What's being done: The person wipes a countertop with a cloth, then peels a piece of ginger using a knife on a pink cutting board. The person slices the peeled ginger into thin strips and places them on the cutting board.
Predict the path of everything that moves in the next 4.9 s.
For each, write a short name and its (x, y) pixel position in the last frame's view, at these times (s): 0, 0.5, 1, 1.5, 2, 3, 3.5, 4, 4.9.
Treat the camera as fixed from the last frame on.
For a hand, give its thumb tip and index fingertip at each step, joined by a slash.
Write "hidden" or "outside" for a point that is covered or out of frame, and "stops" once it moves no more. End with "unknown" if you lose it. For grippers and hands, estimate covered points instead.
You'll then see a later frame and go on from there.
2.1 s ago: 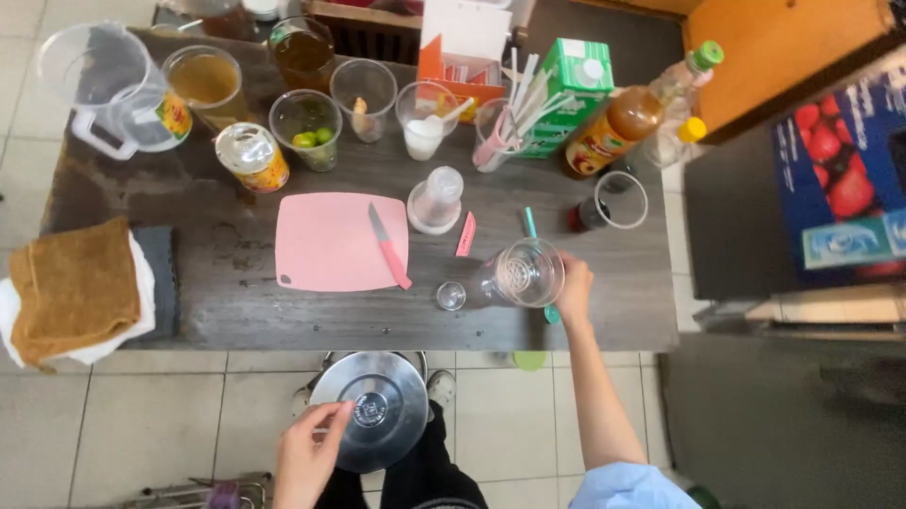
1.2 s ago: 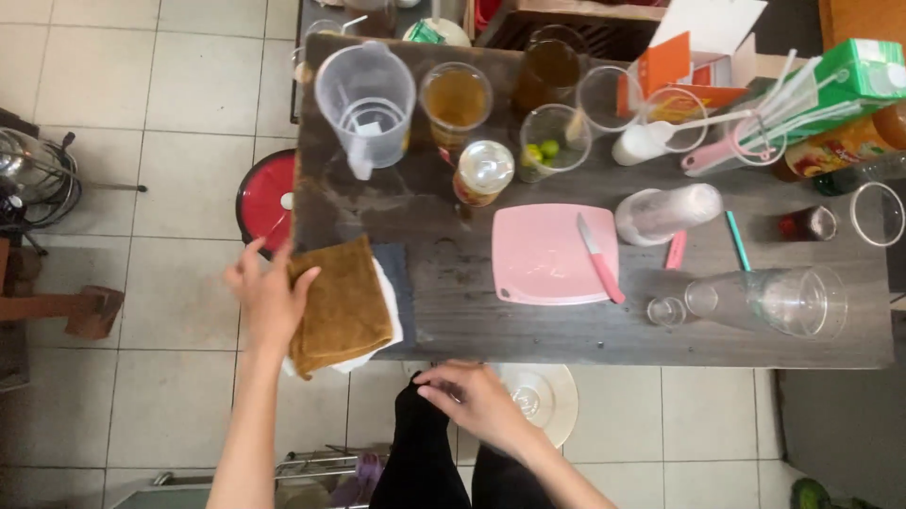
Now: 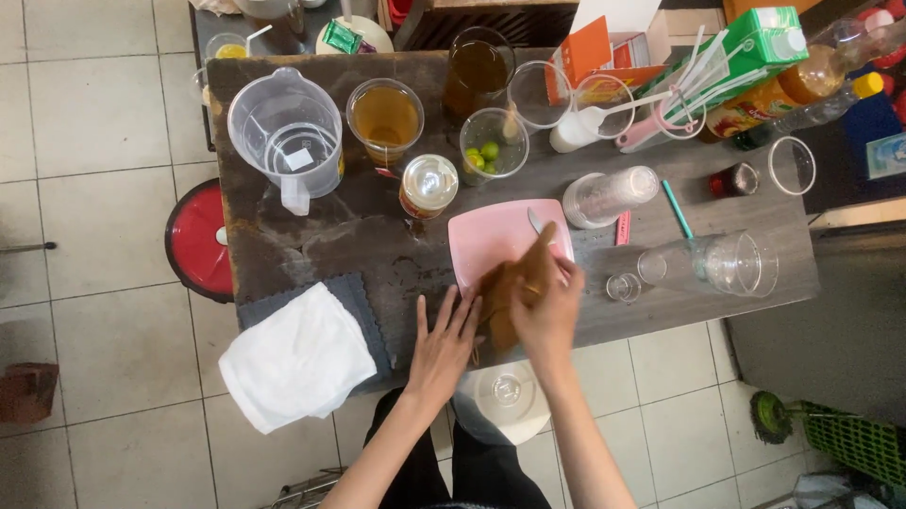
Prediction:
brown cloth: (510, 290) (481, 287) (472, 271) (564, 331) (512, 340) (438, 301) (576, 317) (599, 347) (661, 336)
small clear measuring cap: (623, 287) (623, 287) (623, 287) (623, 287) (623, 287) (623, 287) (623, 287) (623, 287) (555, 311)
left hand: (483, 335)/(480, 300) (494, 348)/(474, 299) (490, 356)/(462, 313) (486, 336)/(466, 298) (458, 343)/(449, 312) (364, 380)/(364, 345) (417, 374)/(421, 342) (614, 318)/(611, 291) (572, 323)/(551, 288)
right hand: (520, 282)/(549, 247) (491, 303)/(474, 270) (466, 282)/(450, 246) (589, 336)/(590, 299) (489, 357)/(489, 315) (413, 332)/(403, 302) (559, 334)/(571, 285) (560, 336)/(555, 310) (644, 336)/(664, 300)

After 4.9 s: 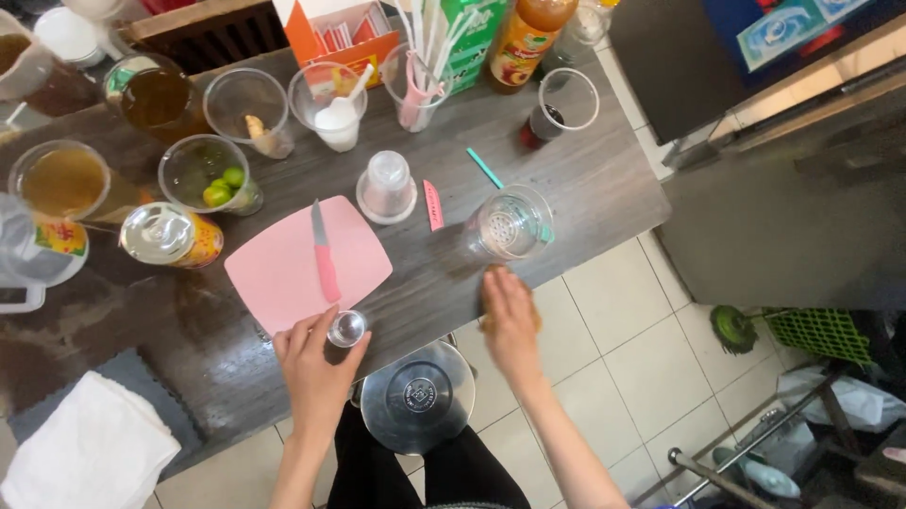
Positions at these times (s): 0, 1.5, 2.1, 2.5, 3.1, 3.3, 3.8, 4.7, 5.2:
brown cloth: (507, 311) (138, 487) (84, 413) (135, 380) (174, 367) stops
small clear measuring cap: (347, 329) (408, 305) stops
left hand: (368, 337)/(337, 306) outside (5, 507)/(8, 508) outside (91, 486)/(79, 477) (150, 471)/(141, 462) (257, 437)/(255, 422) (275, 442)/(266, 427) (324, 420)/(317, 403)
right hand: (492, 316)/(491, 276) (154, 476)/(166, 420) (117, 411)/(116, 325) (205, 364)/(172, 326) (218, 413)/(181, 387) (247, 407)/(246, 390) (507, 282)/(535, 278) (388, 226)/(412, 191) (410, 390)/(405, 385)

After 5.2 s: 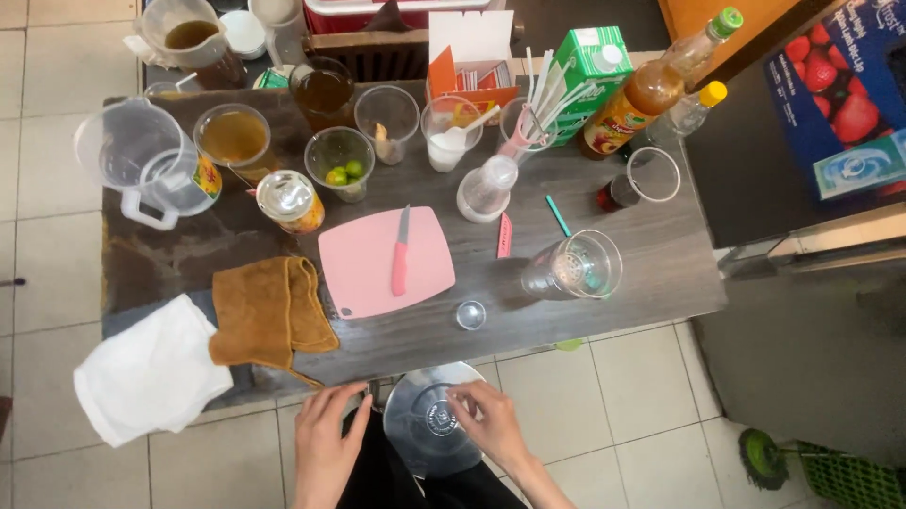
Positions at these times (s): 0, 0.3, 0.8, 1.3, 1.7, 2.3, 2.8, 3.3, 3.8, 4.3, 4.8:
clear plastic cup: (386, 122) (386, 122) (386, 122) (406, 116) (286, 230) (287, 267) (323, 267) (414, 189) (430, 141) (414, 138) (414, 138)
piece of ginger: (381, 137) (381, 137) (381, 137) (377, 117) (264, 208) (342, 239) (399, 263) (415, 231) (429, 204) (441, 180) (350, 264)
left hand: (368, 403)/(366, 386) (364, 396)/(365, 384) (293, 321)/(299, 319) (270, 299)/(279, 303) (295, 239)/(264, 190) (299, 275)/(279, 239) (307, 299)/(276, 230) (333, 297)/(297, 224) (284, 298)/(280, 269) (293, 298)/(291, 271) (353, 281)/(369, 277)
right hand: (449, 401)/(446, 395) (458, 400)/(454, 393) (407, 189)/(397, 149) (404, 156)/(395, 146) (311, 251)/(296, 247) (291, 279)/(298, 253) (425, 242)/(415, 245) (441, 207)/(437, 240) (429, 147)/(431, 149) (428, 157)/(427, 167) (343, 266)/(352, 240)

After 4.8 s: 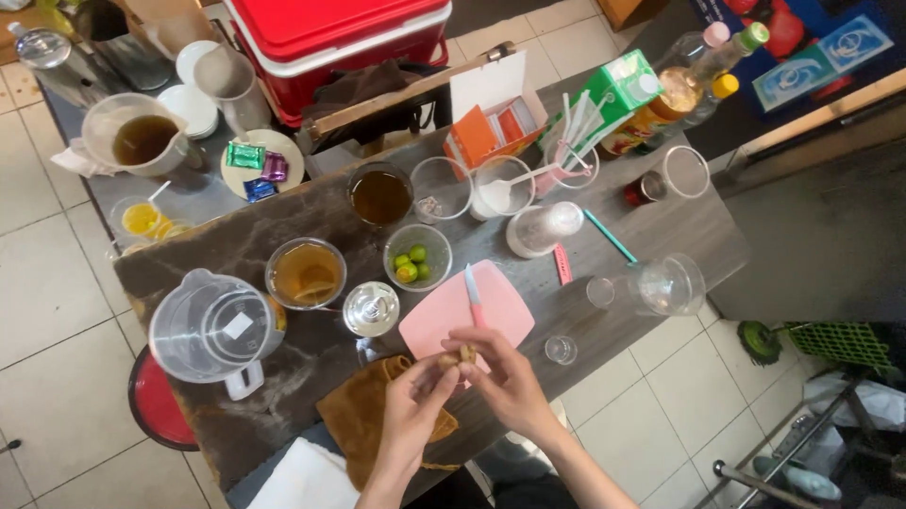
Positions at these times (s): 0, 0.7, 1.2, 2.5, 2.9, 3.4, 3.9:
pink-handled knife: (474, 300) (475, 303) (491, 303) (524, 354) (512, 358) (497, 357) (510, 338)
piece of ginger: (457, 358) (471, 372) (471, 357) (461, 341) (456, 339) (455, 339) (450, 344)
left hand: (458, 370)/(459, 352) (479, 382)/(483, 382) (487, 360)/(473, 358) (484, 370)/(479, 353) (482, 371)/(474, 360) (483, 371)/(474, 360) (499, 382)/(483, 366)
right hand: (458, 366)/(452, 335) (473, 338)/(473, 288) (518, 307)/(489, 301) (543, 372)/(532, 356) (534, 374)/(523, 361) (531, 372)/(518, 366) (538, 358)/(526, 346)

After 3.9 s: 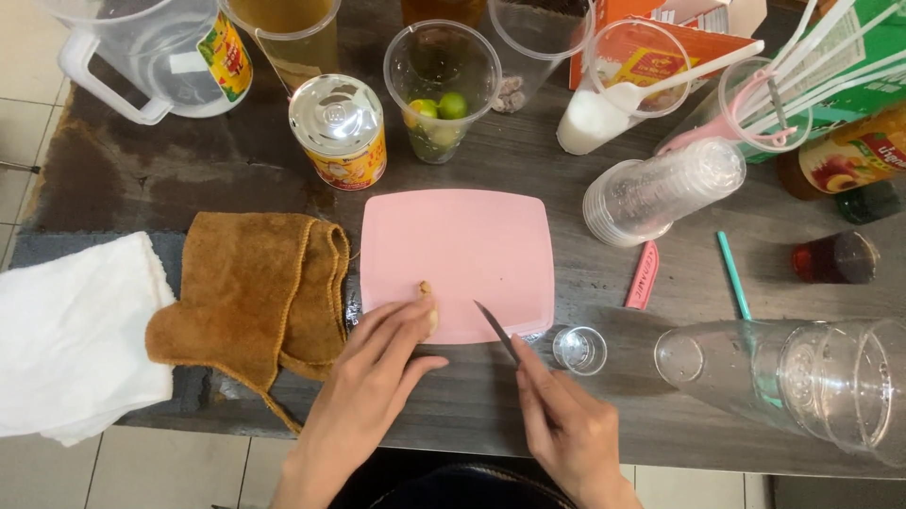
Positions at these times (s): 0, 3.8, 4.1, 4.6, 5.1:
pink-handled knife: (505, 341) (500, 253) (500, 253) (487, 259) (487, 275)
piece of ginger: (426, 300) (446, 256) stops

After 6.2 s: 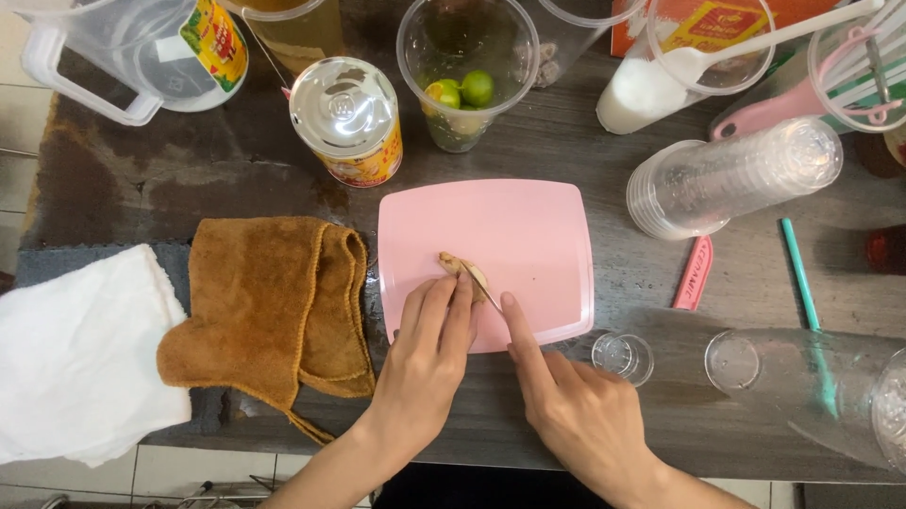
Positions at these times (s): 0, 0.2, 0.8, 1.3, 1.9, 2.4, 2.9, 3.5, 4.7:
pink-handled knife: (495, 305) (505, 322) (503, 315) (484, 290) (489, 288) (503, 311) (523, 314) (511, 316) (493, 319)
piece of ginger: (464, 274) (467, 275) (467, 271) (470, 278) (475, 283) (475, 282) (477, 287) (478, 304) (474, 298)
ginger slice: hidden hidden hidden hidden hidden (501, 295) (513, 272) stops
left hand: (443, 314)/(466, 280) (444, 316)/(467, 279) (449, 310)/(466, 279) (459, 320)/(468, 281) (480, 318)/(478, 290) (477, 315)/(476, 287) (476, 321)/(474, 289) (491, 338)/(472, 295) (468, 322)/(474, 307)
right hand: (524, 342)/(504, 305) (561, 371)/(507, 307) (556, 370)/(503, 305) (547, 363)/(499, 299) (519, 344)/(508, 304) (542, 369)/(520, 331) (534, 363)/(533, 326) (525, 364)/(526, 318) (570, 389)/(509, 332)

